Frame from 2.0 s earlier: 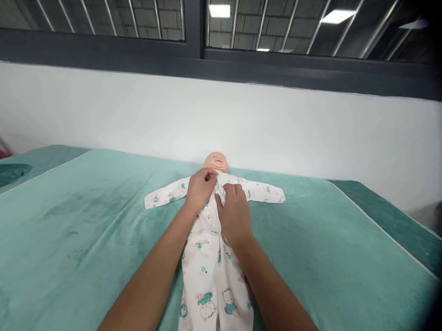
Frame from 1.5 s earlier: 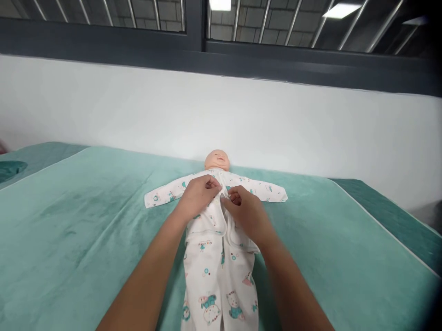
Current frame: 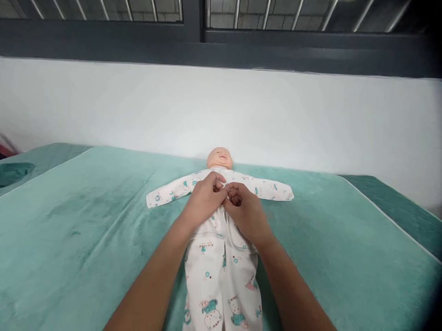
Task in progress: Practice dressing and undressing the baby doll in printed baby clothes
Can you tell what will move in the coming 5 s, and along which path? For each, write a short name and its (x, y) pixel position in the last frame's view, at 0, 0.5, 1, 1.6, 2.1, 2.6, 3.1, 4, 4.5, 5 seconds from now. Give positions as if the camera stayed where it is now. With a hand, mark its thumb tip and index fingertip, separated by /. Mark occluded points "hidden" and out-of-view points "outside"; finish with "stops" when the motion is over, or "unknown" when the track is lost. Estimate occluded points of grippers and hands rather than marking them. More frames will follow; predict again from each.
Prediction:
left hand: (226, 189)/(226, 185) (225, 189)/(219, 185) (222, 190)/(222, 186) (221, 199)/(218, 207) (220, 206)/(222, 214) (227, 202)/(224, 206) (228, 207)/(225, 207) (229, 204)/(225, 203) (229, 207)/(229, 206) (188, 255)/(193, 244)
right hand: (225, 197)/(224, 192) (219, 206)/(223, 186) (220, 208)/(219, 188) (231, 214)/(235, 217) (232, 204)/(234, 216) (232, 202)/(234, 213) (230, 215)/(229, 206) (229, 214)/(235, 208) (236, 198)/(236, 199) (236, 248)/(242, 262)

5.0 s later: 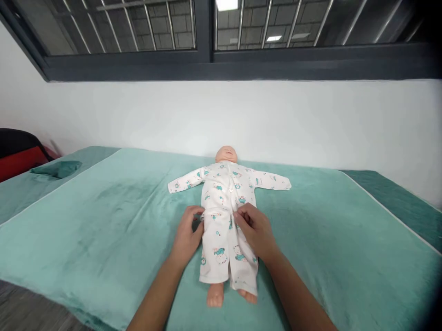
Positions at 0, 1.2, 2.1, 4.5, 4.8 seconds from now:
left hand: (203, 221)/(205, 214) (201, 273)/(203, 260) (178, 208)/(173, 195) unknown
right hand: (238, 213)/(242, 223) (257, 293)/(256, 282) (282, 207)/(286, 200) (240, 314)/(237, 223) unknown

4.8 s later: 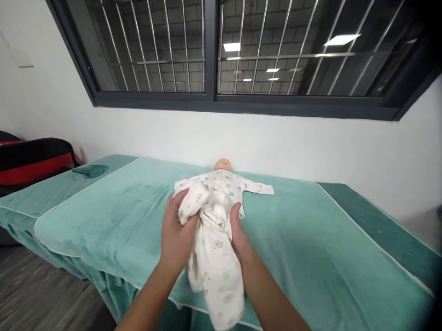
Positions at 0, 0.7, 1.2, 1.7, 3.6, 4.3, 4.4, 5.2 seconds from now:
cream baby garment with faint print: (213, 246) (295, 218) (291, 214) stops
left hand: (192, 210)/(187, 191) (204, 202)/(207, 198) (218, 172)/(222, 171) (218, 172)/(224, 170) (226, 181)/(225, 181) (223, 188)/(224, 189) (222, 187)/(223, 189) (221, 181)/(217, 184)

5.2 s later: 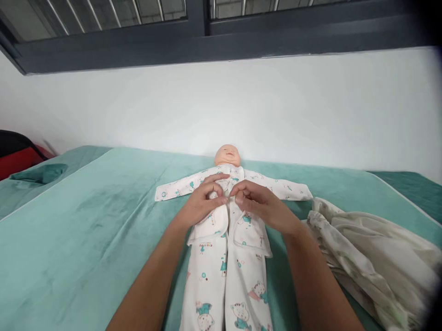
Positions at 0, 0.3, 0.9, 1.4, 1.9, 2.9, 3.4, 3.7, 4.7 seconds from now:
white baby shirt with teal print: (229, 210) (269, 216) (254, 193) (187, 212) (190, 211) (189, 214) (192, 218) (175, 213) (276, 214)
left hand: (227, 197)/(219, 201) (198, 190)/(192, 192) (198, 182)/(203, 172) (188, 181)/(192, 178) (182, 181)/(186, 174) (186, 189)/(184, 171) (195, 190)/(194, 175) (215, 187)/(221, 176) (259, 187)/(261, 183)
right hand: (236, 196)/(233, 200) (260, 197)/(268, 207) (217, 205)/(212, 186) (193, 184)/(195, 183) (197, 182)/(202, 177) (201, 178)/(204, 173) (242, 171)/(241, 166) (263, 187)/(260, 177) (278, 182)/(271, 175)

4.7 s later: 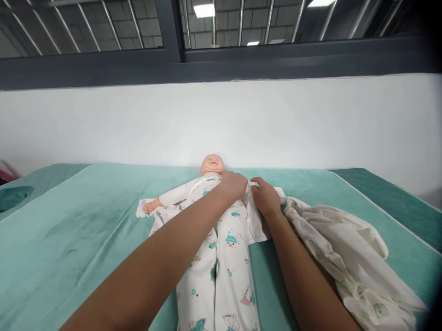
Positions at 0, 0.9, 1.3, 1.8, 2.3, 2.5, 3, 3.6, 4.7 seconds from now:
baby doll: (216, 219) (209, 221) stops
white baby pants with teal print: (218, 262) (218, 262) (210, 259) (210, 282) (213, 293) (213, 297) (214, 301) (217, 290) outside
left hand: (240, 192)/(242, 188) (224, 185)/(224, 181) (200, 193)/(197, 185) (199, 203)/(195, 212) (185, 235)/(184, 233) (186, 265)/(183, 237) (179, 262)/(180, 253) (180, 275)/(180, 274) outside
right hand: (257, 186)/(251, 181) (266, 178)/(266, 175) (215, 194)/(216, 184) (217, 201)/(222, 208) (229, 226)/(233, 227) (230, 250)/(237, 241) (231, 264)/(240, 264) (244, 275)/(251, 275) outside

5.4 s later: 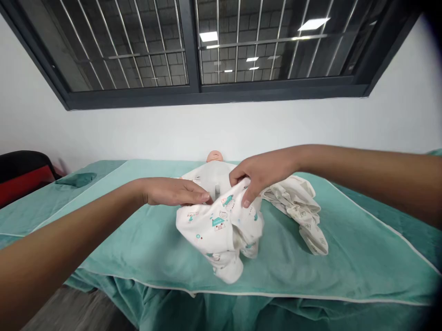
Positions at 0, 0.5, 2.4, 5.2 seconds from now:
baby doll: (215, 179) (215, 179) (160, 181) (168, 172)
white baby pants with teal print: (221, 228) (208, 199) (182, 213) hidden
cream baby garment with faint print: (298, 204) (298, 204) (298, 204) (288, 196)
left hand: (204, 204)/(202, 196) (192, 151)/(177, 159) (151, 177)/(149, 177) (207, 262)/(210, 247)
right hand: (249, 204)/(245, 192) (213, 144)/(221, 151) (180, 161)/(185, 158) (290, 204)/(290, 200)

